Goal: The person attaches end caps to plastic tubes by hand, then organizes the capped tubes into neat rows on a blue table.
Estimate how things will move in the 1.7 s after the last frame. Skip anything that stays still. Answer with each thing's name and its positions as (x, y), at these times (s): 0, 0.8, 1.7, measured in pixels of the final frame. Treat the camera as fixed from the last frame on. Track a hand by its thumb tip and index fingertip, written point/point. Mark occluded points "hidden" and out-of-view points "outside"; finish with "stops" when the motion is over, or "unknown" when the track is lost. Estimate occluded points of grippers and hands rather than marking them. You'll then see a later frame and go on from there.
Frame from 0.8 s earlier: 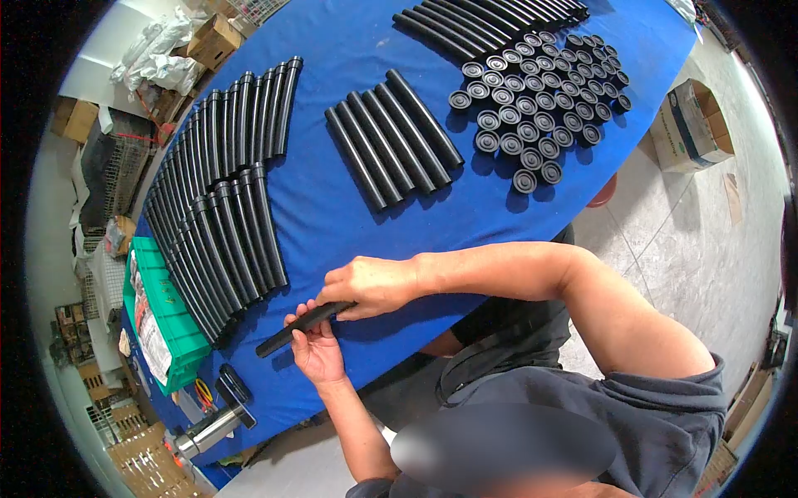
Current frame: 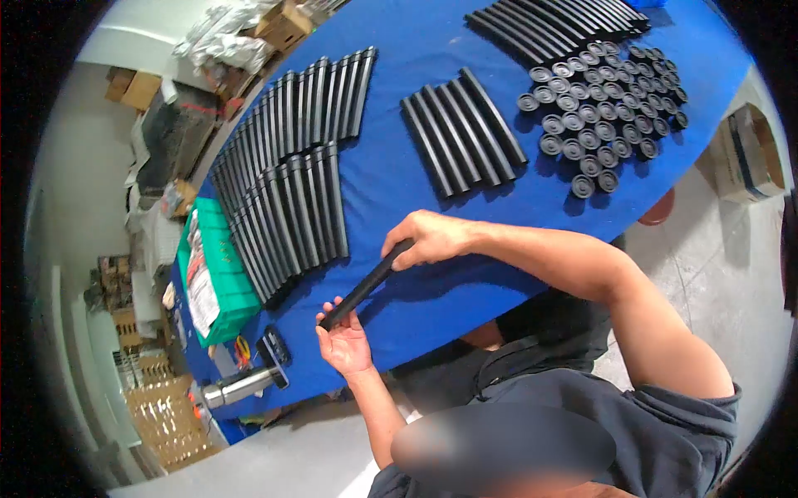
black plastic tube with end cap: (368, 284) (312, 208) (310, 191)
left hand: (321, 329)/(318, 316) (321, 233)/(303, 227) (320, 198)/(301, 193)
right hand: (399, 269)/(390, 261) (391, 260)/(380, 225) (393, 259)/(386, 238)

